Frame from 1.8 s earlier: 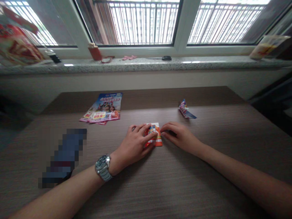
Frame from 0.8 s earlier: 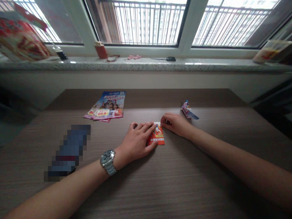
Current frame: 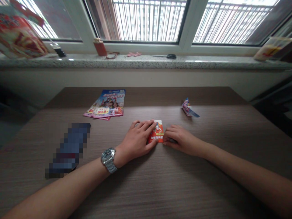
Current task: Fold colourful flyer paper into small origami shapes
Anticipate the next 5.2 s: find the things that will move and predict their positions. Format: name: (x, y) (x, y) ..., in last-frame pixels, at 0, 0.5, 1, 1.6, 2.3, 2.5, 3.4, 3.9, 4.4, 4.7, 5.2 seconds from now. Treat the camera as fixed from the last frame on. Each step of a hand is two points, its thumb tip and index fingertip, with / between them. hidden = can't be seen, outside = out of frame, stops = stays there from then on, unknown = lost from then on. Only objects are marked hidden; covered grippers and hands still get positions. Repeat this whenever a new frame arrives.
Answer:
left hand: (157, 140)/(159, 124) (157, 139)/(159, 123) (156, 134)/(156, 124) (161, 146)/(165, 135) (159, 146)/(164, 134) (160, 146)/(165, 134) (161, 150)/(166, 134) (161, 149)/(166, 134) (161, 147)/(165, 133) (161, 148)/(166, 134) (163, 147)/(167, 134)
right hand: (163, 143)/(165, 143) (164, 134)/(157, 124) (167, 142)/(159, 133) (169, 145)/(162, 133) (169, 132)/(167, 132) (165, 130)/(166, 131) (164, 118)/(165, 120) (164, 125)/(165, 126) (165, 134)/(165, 135) (168, 133)/(167, 134) (167, 130)/(161, 123)

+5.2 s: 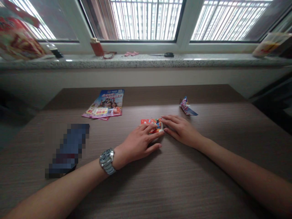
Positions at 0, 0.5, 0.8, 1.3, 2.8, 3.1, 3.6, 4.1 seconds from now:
left hand: (161, 146)/(165, 133) (159, 146)/(165, 132) (157, 145)/(162, 133) (155, 141)/(158, 128) (155, 133)/(158, 127) (152, 132)/(160, 120) (147, 132)/(158, 125) (146, 133)/(154, 126)
right hand: (165, 129)/(159, 122) (165, 131)/(158, 122) (166, 131)/(160, 124) (166, 137)/(160, 132) (165, 136)/(163, 135) stops

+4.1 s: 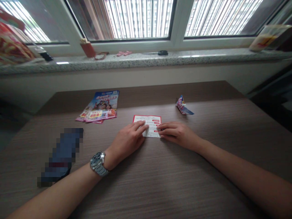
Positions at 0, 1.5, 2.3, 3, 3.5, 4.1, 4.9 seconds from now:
red and white flyer paper: (148, 126) (153, 128) stops
left hand: (142, 135)/(149, 127) (152, 147)/(158, 140) (153, 151)/(161, 140) (154, 150)/(160, 138) (153, 150)/(160, 138) (154, 151)/(160, 139) (153, 152)/(159, 140)
right hand: (162, 137)/(159, 137) (165, 131)/(159, 128) (160, 128)/(160, 127) (164, 130)/(159, 126) (163, 134)/(155, 129) (163, 134)/(155, 129) (164, 143)/(155, 134)

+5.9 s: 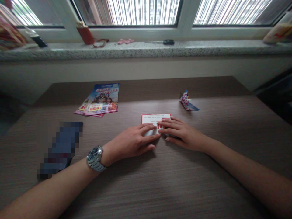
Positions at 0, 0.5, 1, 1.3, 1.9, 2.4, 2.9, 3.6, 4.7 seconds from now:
left hand: (153, 147)/(160, 136) (151, 147)/(159, 138) (153, 149)/(161, 138) (153, 149)/(161, 137) (154, 153)/(162, 137) (153, 146)/(158, 134) (154, 148)/(162, 136) (152, 148)/(161, 138) (153, 154)/(163, 137)

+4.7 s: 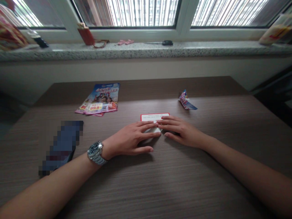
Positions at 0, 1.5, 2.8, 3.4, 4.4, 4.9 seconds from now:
left hand: (153, 151)/(162, 135) (153, 151)/(162, 135) (153, 151)/(162, 135) (152, 143)/(161, 129) (152, 145)/(161, 129) (151, 151)/(162, 137)
right hand: (166, 135)/(157, 127) (171, 119)/(171, 119) (171, 117)/(173, 119) (165, 139)/(158, 136) (165, 134)/(157, 127) (165, 134)/(157, 128)

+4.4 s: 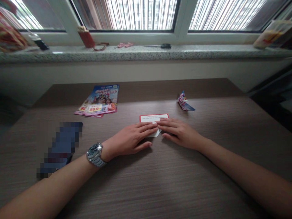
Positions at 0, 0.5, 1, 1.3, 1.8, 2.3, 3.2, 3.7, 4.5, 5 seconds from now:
left hand: (151, 145)/(160, 130) (151, 152)/(161, 138) (150, 149)/(161, 138) (149, 144)/(160, 135) (147, 138)/(153, 135) (149, 133)/(151, 128) (148, 131)/(151, 126) (151, 141)/(158, 130) (153, 144)/(160, 131) (153, 144)/(160, 130)
right hand: (164, 135)/(156, 128) (164, 135)/(156, 129) (164, 135)/(156, 128) (164, 135)/(155, 129) (165, 137)/(156, 133) (164, 142)/(156, 137) (164, 142)/(153, 137) (165, 139)/(155, 132) stops

